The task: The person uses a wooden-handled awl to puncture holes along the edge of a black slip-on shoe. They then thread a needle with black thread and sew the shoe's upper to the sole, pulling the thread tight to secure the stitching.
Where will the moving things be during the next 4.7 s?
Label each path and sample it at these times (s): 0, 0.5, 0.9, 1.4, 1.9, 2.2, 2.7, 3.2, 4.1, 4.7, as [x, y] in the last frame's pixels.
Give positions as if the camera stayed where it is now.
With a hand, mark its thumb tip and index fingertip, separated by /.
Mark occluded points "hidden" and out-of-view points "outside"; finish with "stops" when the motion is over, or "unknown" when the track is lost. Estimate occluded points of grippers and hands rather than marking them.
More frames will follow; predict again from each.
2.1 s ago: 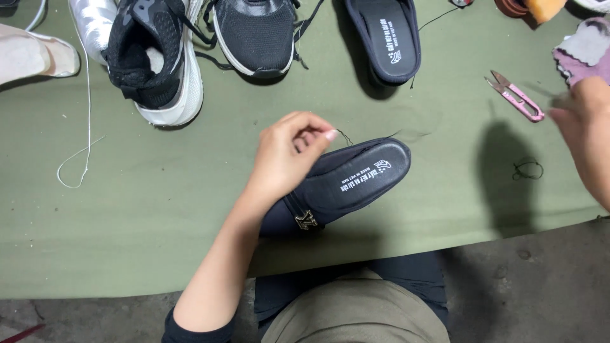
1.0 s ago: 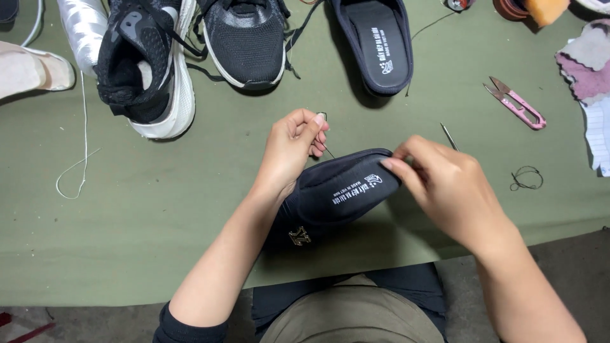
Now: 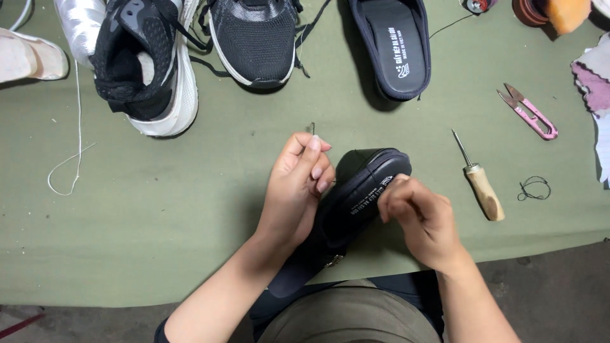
black slip-on shoe with gold buckle: [338, 217] [347, 206] [348, 212] [350, 213] [353, 195] [334, 219] [318, 206] [318, 209] [329, 204] [333, 200]
black sewing thread: [329, 179] [327, 175] [332, 185] [314, 154] [279, 139] [292, 147] [381, 118] [387, 91] [365, 219] [380, 131]
left hand: [311, 141]/[321, 146] [286, 143]/[298, 148] [288, 161]/[299, 163] [284, 116]/[289, 115] [389, 243]/[353, 190] [339, 238]/[357, 218] [341, 214]/[349, 201] [332, 211]/[343, 194] [334, 173]/[324, 177] [344, 174]/[336, 184]
right hand: [390, 203]/[388, 219] [373, 183]/[373, 196] [358, 175]/[355, 162] [389, 175]/[384, 150] [376, 177]/[380, 159] [345, 181]/[354, 180] [387, 126]/[384, 135] [387, 102]/[383, 112] [385, 206]/[379, 218] [375, 204]/[364, 217]

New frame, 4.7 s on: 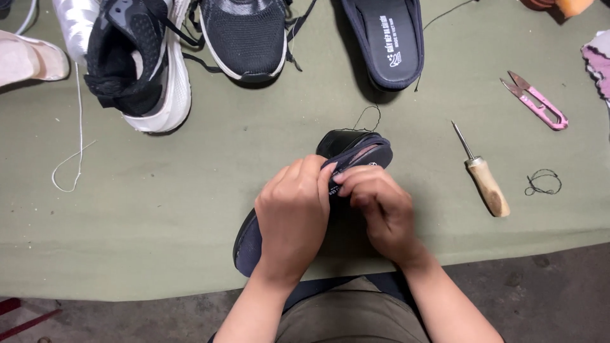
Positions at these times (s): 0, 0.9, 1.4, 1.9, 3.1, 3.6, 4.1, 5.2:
black slip-on shoe with gold buckle: [319, 191] [318, 203] [319, 201] [313, 206] [324, 188] [314, 193] [316, 187] [298, 182]
black sewing thread: [367, 119] [365, 122] [368, 119] [386, 181] [373, 175] [332, 104] [337, 102] [336, 101]
left hand: [330, 163]/[322, 174] [336, 144]/[329, 142] [342, 151]/[337, 133] [356, 145]/[341, 131] [325, 189]/[332, 141] [326, 163]/[335, 146] [323, 152]/[325, 149] [300, 144]/[304, 137]
right hand: [360, 193]/[351, 208] [372, 194]/[366, 217] [380, 203]/[382, 209] [374, 151]/[370, 154] outside/[388, 0] [352, 163]/[360, 148] [338, 168]/[352, 149] [320, 146]/[334, 147]

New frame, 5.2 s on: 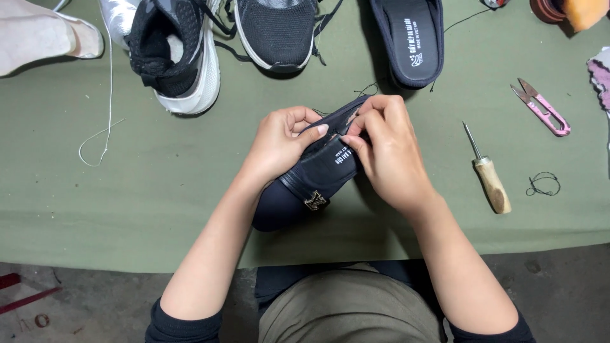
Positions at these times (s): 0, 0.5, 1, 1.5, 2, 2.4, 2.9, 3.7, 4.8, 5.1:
black slip-on shoe with gold buckle: [319, 167] [317, 168] [323, 170] [333, 174] [342, 182] [338, 173] [323, 163] [336, 169] [295, 146] [286, 149]
black sewing thread: [362, 92] [347, 100] [347, 99] [354, 98] [327, 120] [318, 117] [325, 127] [406, 135] [356, 62] [356, 65]
left hand: [322, 132]/[326, 126] [329, 115]/[332, 117] [325, 102]/[332, 110] [333, 101]/[336, 108] [301, 88]/[307, 92] [243, 44]/[250, 57] [221, 46]/[227, 61] [240, 35]/[234, 29] [281, 164]/[302, 148] [307, 155]/[321, 143]
right hand: [344, 134]/[357, 135] [342, 140]/[350, 134] [350, 140]/[352, 135] [358, 144]/[360, 134] [382, 153]/[379, 142] [449, 172]/[442, 181] [480, 133]/[476, 150] [506, 125]/[494, 141] [352, 134]/[338, 123] [347, 132]/[351, 134]

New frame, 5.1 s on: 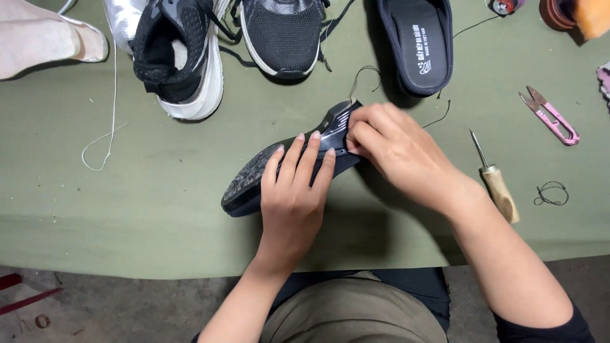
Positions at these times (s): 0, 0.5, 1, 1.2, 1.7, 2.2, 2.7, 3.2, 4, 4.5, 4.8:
black slip-on shoe with gold buckle: [295, 160] [308, 165] [307, 166] [308, 158] [313, 150] [312, 146] [312, 145] [311, 142] [314, 141] stops
black sewing thread: [367, 76] [411, 131] [359, 177] [399, 139] [406, 137] [363, 171] [390, 187] [375, 160] [365, 163] [370, 164] [374, 167]
left hand: [317, 166]/[331, 154] [329, 181]/[340, 163] [332, 176]/[342, 162] [336, 163]/[342, 156] [339, 151]/[342, 149] [340, 151]/[344, 145] [328, 149]/[344, 146] [334, 147]/[344, 138] [342, 147]/[350, 132] stops
right hand: [357, 142]/[361, 145] [377, 175]/[378, 164] [365, 182]/[369, 182] [367, 198]/[366, 182] [370, 158]/[375, 154] [364, 182]/[364, 185] [452, 239]/[464, 200] [385, 152]/[382, 154] [383, 152]/[373, 168] [386, 155]/[375, 173] [394, 148]/[380, 161]

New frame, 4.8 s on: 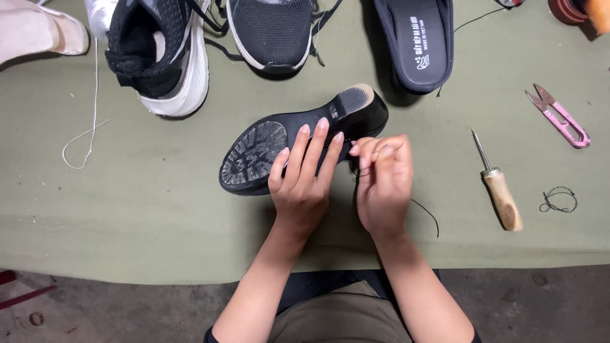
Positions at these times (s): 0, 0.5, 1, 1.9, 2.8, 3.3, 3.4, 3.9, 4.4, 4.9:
black slip-on shoe with gold buckle: [303, 141] [300, 142] [292, 141] [311, 151] [309, 141] [308, 147] [308, 148] [314, 150] stops
wooden-handled awl: [498, 186] [498, 186] [498, 186] [498, 186] [498, 186] [443, 186] [403, 178] [377, 153] [373, 150] [373, 151]
black sewing thread: [360, 171] [356, 169] [376, 187] [417, 134] stops
left hand: [334, 152]/[343, 134] [330, 150]/[339, 132] [323, 148]/[337, 128] [313, 124]/[321, 116] [314, 122]/[311, 110] [321, 122]/[317, 119] [321, 117]/[320, 116] [324, 115]/[325, 114] [315, 108]/[313, 109] [316, 111]/[313, 112]
right hand: [387, 150]/[372, 164] [394, 142]/[381, 158] [416, 111]/[403, 119] [360, 136]/[358, 103] [431, 175]/[448, 146] [444, 196]/[444, 169] [408, 192]/[404, 168] [384, 154]/[377, 145] [392, 154]/[373, 148] [404, 168]/[369, 146]

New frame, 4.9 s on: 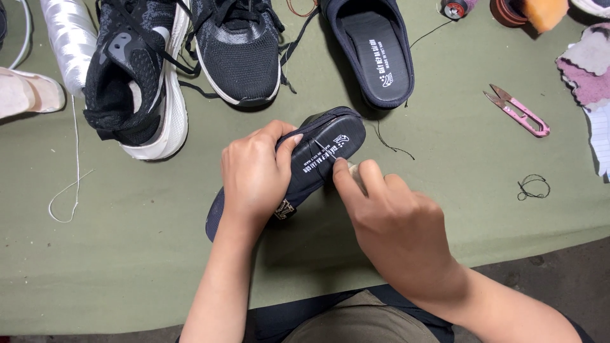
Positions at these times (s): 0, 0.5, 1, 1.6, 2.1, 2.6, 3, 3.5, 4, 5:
black slip-on shoe with gold buckle: [295, 170] [294, 172] [294, 172] [296, 174] [303, 183] [309, 180] [307, 179] [309, 180] [301, 180] [297, 160]
wooden-handled awl: [350, 169] [344, 173] [341, 174] [336, 176] [369, 184] [378, 179] [354, 174] [356, 179] [355, 161] [355, 157]
left hand: [293, 136]/[290, 137] [292, 137]/[289, 138] [292, 138]/[290, 139] [301, 149]/[294, 143] [320, 153]/[317, 164] [312, 150]/[311, 145] [311, 149]/[310, 143] [317, 152]/[314, 149] [327, 146]/[324, 155] [312, 133]/[313, 139]
right hand: [381, 181]/[346, 164] [372, 182]/[344, 171] [363, 191]/[339, 173] [354, 183]/[337, 171] [387, 188]/[356, 172] [389, 190]/[360, 164] [368, 190]/[351, 165] [365, 184]/[354, 168] [360, 184]/[360, 168] [370, 177]/[356, 172]

